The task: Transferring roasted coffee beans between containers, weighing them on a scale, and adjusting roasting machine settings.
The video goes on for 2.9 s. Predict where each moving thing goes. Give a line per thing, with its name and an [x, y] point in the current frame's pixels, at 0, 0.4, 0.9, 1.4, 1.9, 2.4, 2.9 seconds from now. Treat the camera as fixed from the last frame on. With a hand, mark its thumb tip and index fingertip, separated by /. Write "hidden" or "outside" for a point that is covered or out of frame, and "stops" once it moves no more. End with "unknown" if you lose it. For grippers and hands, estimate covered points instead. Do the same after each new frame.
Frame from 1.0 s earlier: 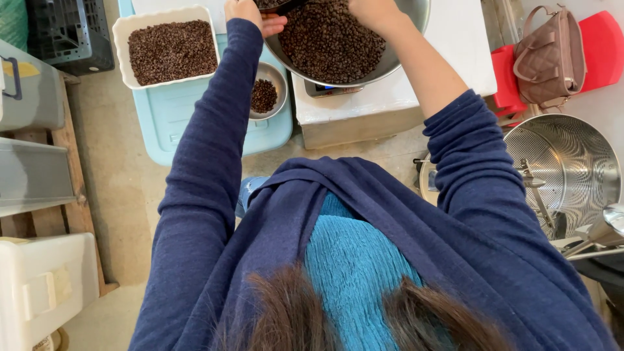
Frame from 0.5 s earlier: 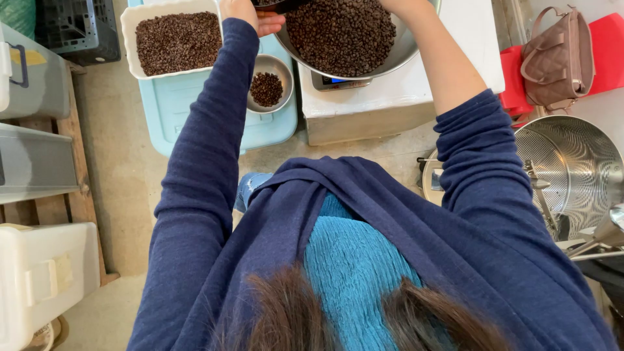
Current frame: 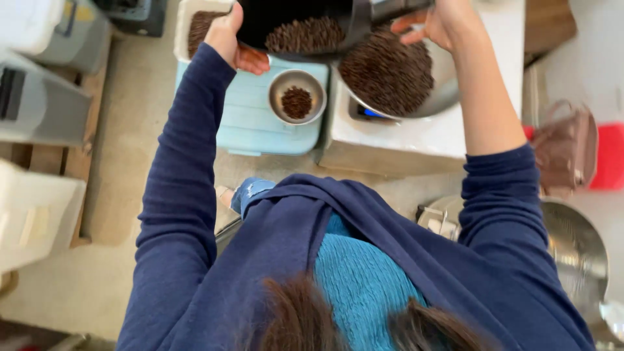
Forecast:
black plastic scoop: [310, 23] [200, 98] [46, 88] [35, 73] outside outside [66, 73]
left hand: [238, 3]/[259, 39] [140, 97]/[157, 107] [24, 138]/[23, 144] [9, 139]/[4, 129] outside outside outside
right hand: outside [231, 83]/[225, 78] [68, 95]/[84, 89] [50, 73]/[59, 75] [5, 56]/[17, 52] outside [80, 91]/[94, 73]

